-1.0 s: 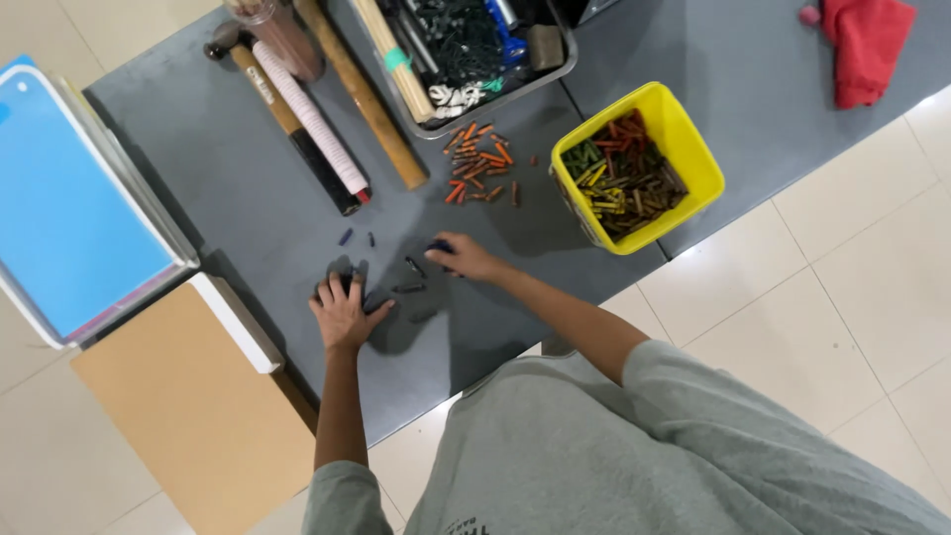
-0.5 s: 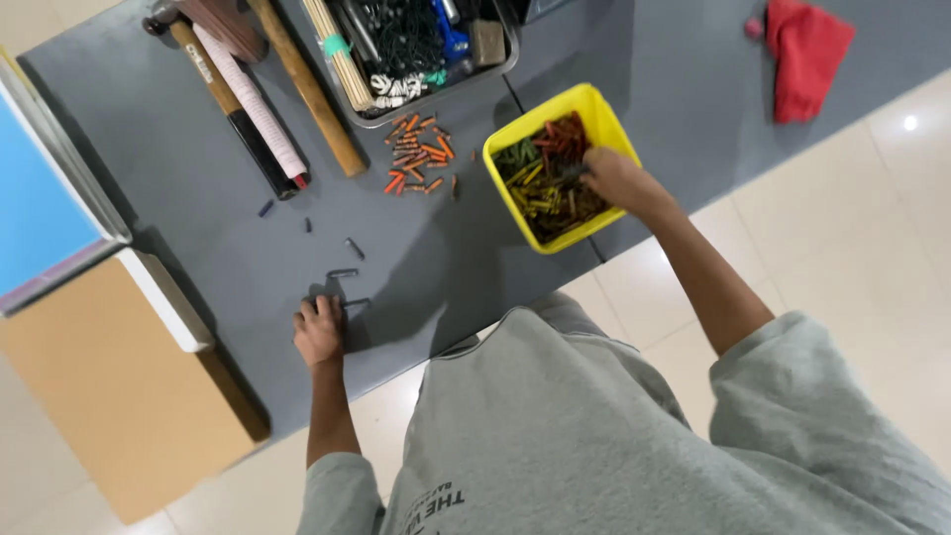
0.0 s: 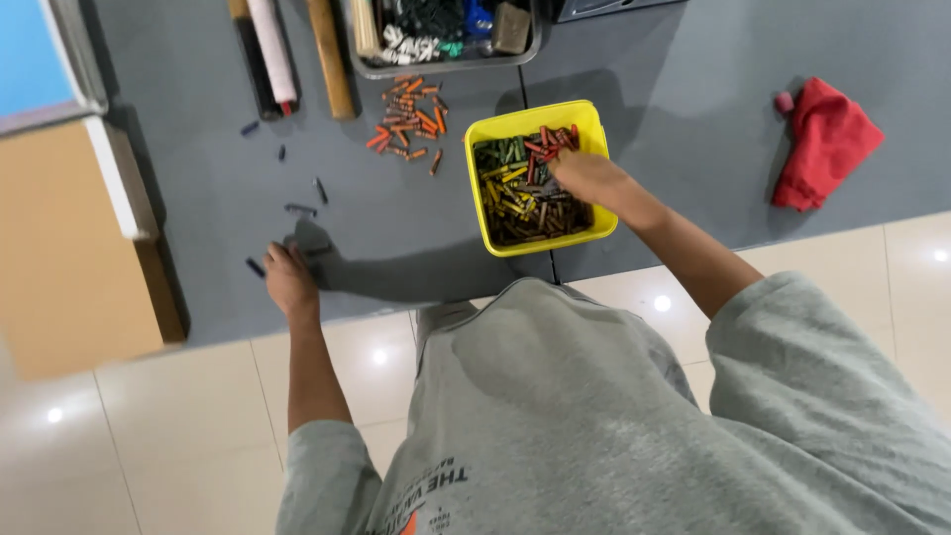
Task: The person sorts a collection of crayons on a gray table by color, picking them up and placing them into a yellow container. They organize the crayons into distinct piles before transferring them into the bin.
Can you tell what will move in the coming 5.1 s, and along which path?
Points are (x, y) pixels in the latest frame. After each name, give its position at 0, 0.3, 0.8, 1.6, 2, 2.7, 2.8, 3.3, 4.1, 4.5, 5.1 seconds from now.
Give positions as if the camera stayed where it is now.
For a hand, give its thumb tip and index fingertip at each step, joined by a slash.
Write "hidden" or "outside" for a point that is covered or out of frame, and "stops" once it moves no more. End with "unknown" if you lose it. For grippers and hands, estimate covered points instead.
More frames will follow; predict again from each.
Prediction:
bunch of dark crayons: (551, 184) (575, 196) (575, 196) hidden hidden hidden hidden hidden hidden hidden hidden
bunch of dark crayons: (285, 256) (312, 267) (574, 169) (597, 182) hidden hidden hidden hidden hidden hidden hidden
handful of dark blue and purple crayons: (302, 210) (302, 210) (302, 210) (302, 210) (302, 210) (358, 273) (351, 268) (304, 220) (326, 214) (490, 154) (532, 193)
left hand: (297, 248)/(284, 254) (312, 250)/(313, 261) (584, 163)/(580, 160) (590, 160)/(607, 163) (330, 251)/(311, 240) (266, 249)/(260, 229) (255, 227)/(247, 204) (287, 197)/(271, 191) (298, 215)/(298, 223) (492, 150)/(485, 150) (499, 167)/(494, 146)
right hand: (567, 182)/(559, 176) (564, 192)/(558, 177) (617, 176)/(612, 167) (598, 210)/(597, 189) (485, 205)/(484, 191) (337, 288)/(328, 272) (331, 285)/(324, 269) (322, 251)/(308, 239) (336, 194)/(336, 175) (509, 140)/(493, 143) (528, 185)/(526, 169)

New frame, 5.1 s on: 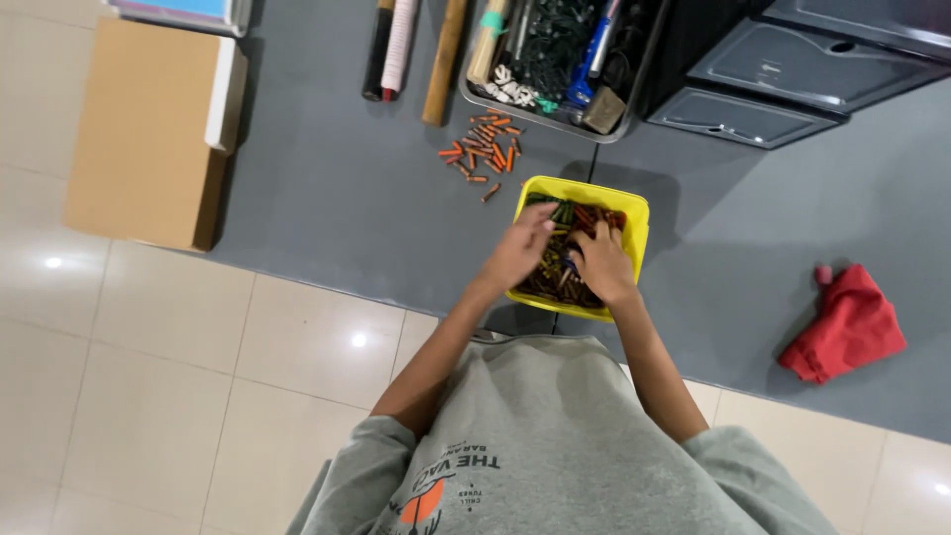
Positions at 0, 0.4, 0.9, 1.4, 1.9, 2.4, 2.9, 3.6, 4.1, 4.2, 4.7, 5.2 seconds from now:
handful of dark blue and purple crayons: (574, 259) (571, 249) (568, 237) (568, 237) (568, 237) (568, 237) (568, 237) (568, 237) (568, 237) (568, 237) (568, 237) hidden
bunch of orange crayons: (483, 149) (483, 149) (463, 140) (456, 133) (456, 133) (457, 139) (452, 137) (438, 139) (428, 149) (430, 151) (497, 168) (581, 216)
left hand: (552, 227)/(554, 206) (439, 159)/(439, 138) (458, 134)/(456, 107) (454, 132)/(454, 100) (449, 118)/(451, 88) (449, 113)/(465, 102) (440, 166)/(451, 97) (433, 135)/(442, 109) (429, 157)/(429, 132) (433, 168)/(428, 136) (430, 176)/(424, 167) (473, 175)/(478, 170)
right hand: (573, 250)/(576, 235) (513, 209)/(515, 195) (436, 159)/(487, 134) (464, 126)/(488, 105) (466, 134)/(477, 114) (452, 159)/(500, 139) (420, 175)/(491, 144) (437, 142)/(446, 124) (435, 146)/(439, 143) (435, 150)/(441, 149) (491, 175)/(507, 178) (575, 214)/(589, 211)

